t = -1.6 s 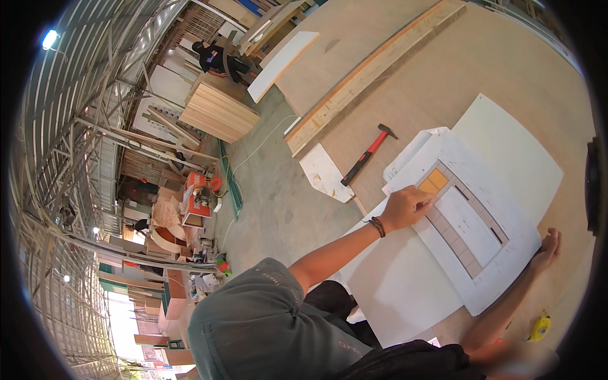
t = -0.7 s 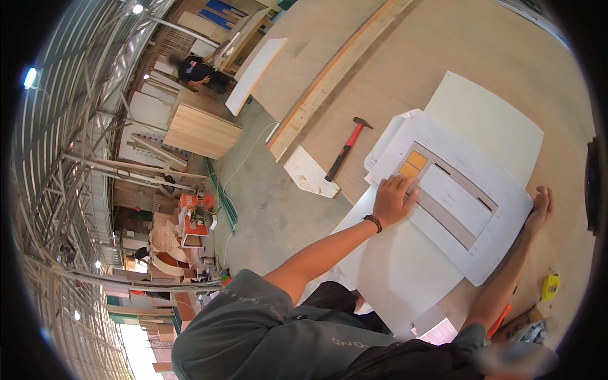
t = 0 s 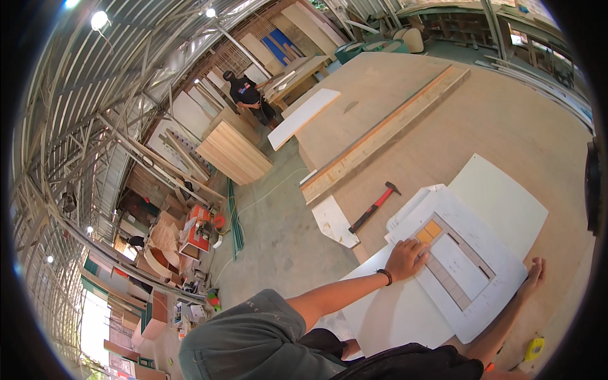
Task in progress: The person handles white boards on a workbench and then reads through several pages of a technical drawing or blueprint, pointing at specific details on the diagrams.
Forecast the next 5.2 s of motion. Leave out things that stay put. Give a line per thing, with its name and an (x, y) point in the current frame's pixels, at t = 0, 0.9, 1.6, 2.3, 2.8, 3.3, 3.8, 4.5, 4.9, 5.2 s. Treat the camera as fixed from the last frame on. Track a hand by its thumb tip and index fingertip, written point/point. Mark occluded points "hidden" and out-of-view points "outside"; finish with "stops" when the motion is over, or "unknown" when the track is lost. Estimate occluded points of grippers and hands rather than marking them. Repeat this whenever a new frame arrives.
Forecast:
stack of technical drawing sheets: (457, 262) (460, 253) (462, 251) (463, 250) (467, 253) (444, 282) (445, 273) (457, 257) stops
left hand: (426, 255)/(427, 246) (361, 300)/(360, 280) (296, 359)/(292, 353) (314, 331)/(312, 331) (313, 341)/(312, 344) (312, 306)/(316, 305) (352, 270)/(357, 259) (411, 286)/(414, 265) stops
right hand: (540, 261)/(533, 265) (542, 249)/(538, 250) (526, 268)/(530, 268) (506, 288)/(519, 283) (491, 311)/(504, 312) (448, 350)/(457, 350) (453, 340)/(461, 340) (464, 348)/(477, 345) (462, 350)/(475, 347) (461, 353)/(474, 349)

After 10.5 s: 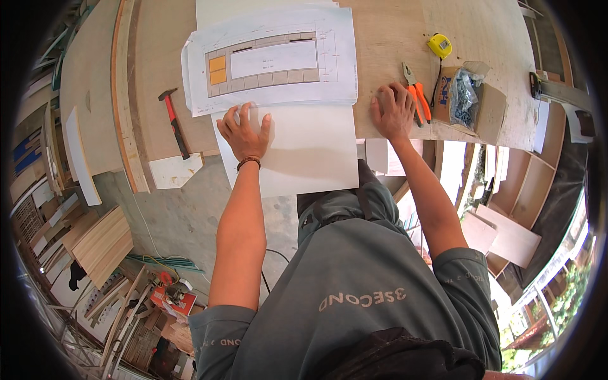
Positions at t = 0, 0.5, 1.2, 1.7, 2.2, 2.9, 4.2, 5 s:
stack of technical drawing sheets: (270, 60) (270, 60) (270, 60) (270, 60) (270, 60) (270, 60) (270, 60) (275, 77)
left hand: (268, 116)/(248, 105) (268, 117)/(249, 105) (267, 117)/(248, 105) (268, 117)/(249, 105) (267, 117)/(248, 105) (268, 117)/(249, 105) (229, 101)/(205, 103) (211, 120)/(210, 117)
right hand: (376, 101)/(382, 90) (376, 100)/(382, 90) (375, 101)/(382, 90) (375, 101)/(382, 90) (375, 101)/(382, 90) (376, 101)/(381, 90) (374, 113)/(382, 97) (382, 190)/(384, 187)

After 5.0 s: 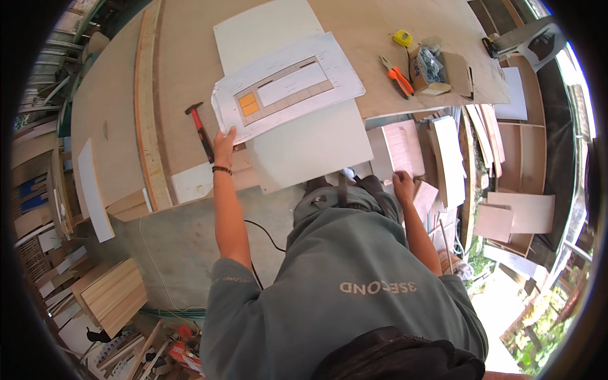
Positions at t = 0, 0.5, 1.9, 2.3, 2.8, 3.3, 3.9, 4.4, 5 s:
stack of technical drawing sheets: (287, 87) (302, 144) (304, 128) (306, 129) (302, 130) stops
left hand: (235, 128)/(233, 127) (243, 173)/(240, 169) (312, 168)/(314, 145) (313, 164)/(317, 141) (312, 164)/(313, 144) (312, 163)/(313, 145) (311, 166)/(311, 145) (240, 146)/(219, 143) (244, 147)/(234, 140)
right hand: (394, 175)/(396, 173) (373, 140)/(375, 137) (389, 194)/(393, 192) (391, 196)/(393, 195) (386, 195)/(388, 195) (388, 192)/(389, 191) (385, 160)/(384, 160) (361, 122)/(369, 115) (361, 122)/(370, 113)

